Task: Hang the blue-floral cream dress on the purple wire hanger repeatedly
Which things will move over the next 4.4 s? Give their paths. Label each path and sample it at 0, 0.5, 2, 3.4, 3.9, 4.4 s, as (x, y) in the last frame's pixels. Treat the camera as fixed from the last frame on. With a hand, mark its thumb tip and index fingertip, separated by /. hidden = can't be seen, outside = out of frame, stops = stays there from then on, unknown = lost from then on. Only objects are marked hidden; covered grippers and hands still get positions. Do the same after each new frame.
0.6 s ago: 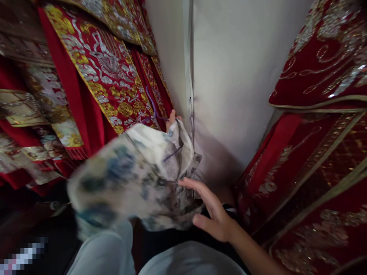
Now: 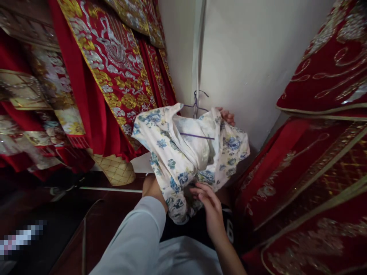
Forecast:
blue-floral cream dress: hidden (183, 159) (187, 155) (188, 159) (198, 166) (190, 190)
purple wire hanger: hidden (196, 121) (186, 124) stops
right hand: (200, 193)/(197, 187) (199, 176)/(200, 177) (194, 137)/(193, 142) (190, 156)/(190, 160) (208, 166)/(208, 172) (185, 180)/(183, 183)

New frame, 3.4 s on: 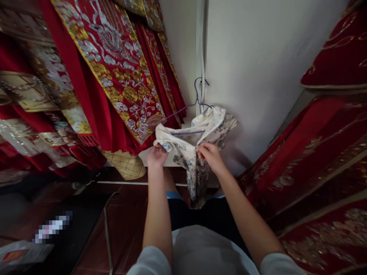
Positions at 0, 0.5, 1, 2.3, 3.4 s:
blue-floral cream dress: (196, 151) (207, 158) (200, 181) (193, 163) (208, 148)
purple wire hanger: (194, 115) (194, 115) (194, 115) (206, 114) (202, 106)
left hand: (157, 138)/(157, 146) (184, 154)/(183, 159) (197, 155)/(197, 160) (170, 151)/(169, 154) (172, 116)/(172, 116)
right hand: (198, 148)/(198, 152) (217, 157)/(217, 163) (195, 172)/(192, 175) (212, 133)/(211, 133) (235, 116)/(241, 119)

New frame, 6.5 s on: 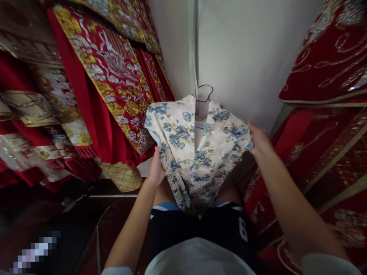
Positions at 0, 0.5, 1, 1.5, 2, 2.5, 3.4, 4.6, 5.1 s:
blue-floral cream dress: (198, 153) (199, 164) (194, 161) (193, 162) (199, 157) (200, 156) (197, 158) (196, 158) (199, 157)
purple wire hanger: (202, 105) (197, 124) (202, 124) stops
left hand: (160, 146)/(172, 146) (177, 174)/(176, 170) (192, 182)/(190, 177) (187, 182)/(184, 177) (202, 180)/(203, 178) (207, 181)/(207, 178) (202, 184)/(203, 182) (146, 133)/(148, 138) (151, 135)/(152, 136)
right hand: (245, 120)/(244, 126) (247, 140)/(245, 139) (211, 170)/(213, 172) (211, 171)/(212, 176) (206, 180)/(205, 184) (208, 179)/(208, 184) (209, 123)/(208, 124) (204, 162)/(204, 167) (195, 172)/(193, 176)

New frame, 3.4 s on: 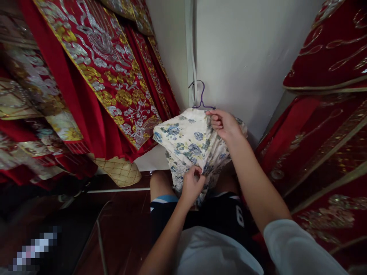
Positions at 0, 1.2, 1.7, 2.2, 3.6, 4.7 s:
blue-floral cream dress: (196, 150) (195, 150) (198, 150) (202, 152) (200, 168) (202, 168)
purple wire hanger: (202, 107) (202, 107) (202, 107) (202, 107) (202, 107) (209, 119)
left hand: (201, 176)/(202, 174) (142, 126)/(144, 131) (147, 128)/(148, 129) unknown
right hand: (208, 113)/(207, 114) (204, 154)/(203, 159) (194, 165)/(193, 169) (204, 165)/(205, 170) (203, 145)/(204, 143) (220, 141)/(221, 144)

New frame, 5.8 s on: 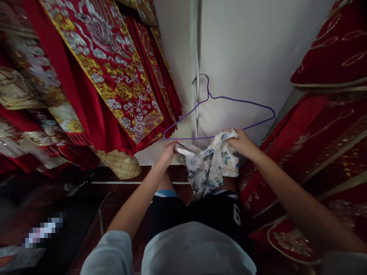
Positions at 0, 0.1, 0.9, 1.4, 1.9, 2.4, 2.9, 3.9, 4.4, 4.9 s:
blue-floral cream dress: (209, 164) (204, 163) (193, 159) (203, 155) (206, 152) (205, 150) (204, 144) hidden hidden (191, 148)
purple wire hanger: (215, 115) (215, 115) (212, 114) (207, 108) (204, 106) (204, 102) (206, 90) hidden hidden (202, 104)
left hand: (178, 145)/(181, 143) (169, 139)/(171, 136) (185, 114)/(187, 106) (182, 115)/(184, 116) (171, 120)/(170, 117) (171, 136)/(168, 120) (178, 134)/(169, 116) unknown
right hand: (224, 140)/(224, 142) (223, 139)/(223, 141) (214, 141)/(214, 144) (234, 123)/(244, 112) unknown

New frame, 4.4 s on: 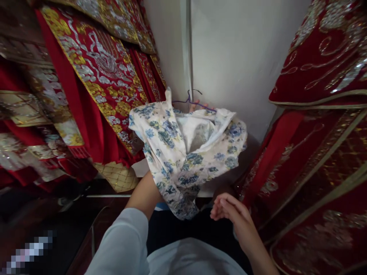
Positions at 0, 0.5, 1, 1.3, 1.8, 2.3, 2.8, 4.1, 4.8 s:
right hand: (221, 198)/(215, 205) (204, 190)/(203, 191) (196, 168)/(198, 174) (191, 172)/(192, 177) (196, 171)/(195, 174) (205, 174)/(208, 179) (199, 177)/(201, 183) (194, 123)/(196, 128) (195, 126)/(197, 133)

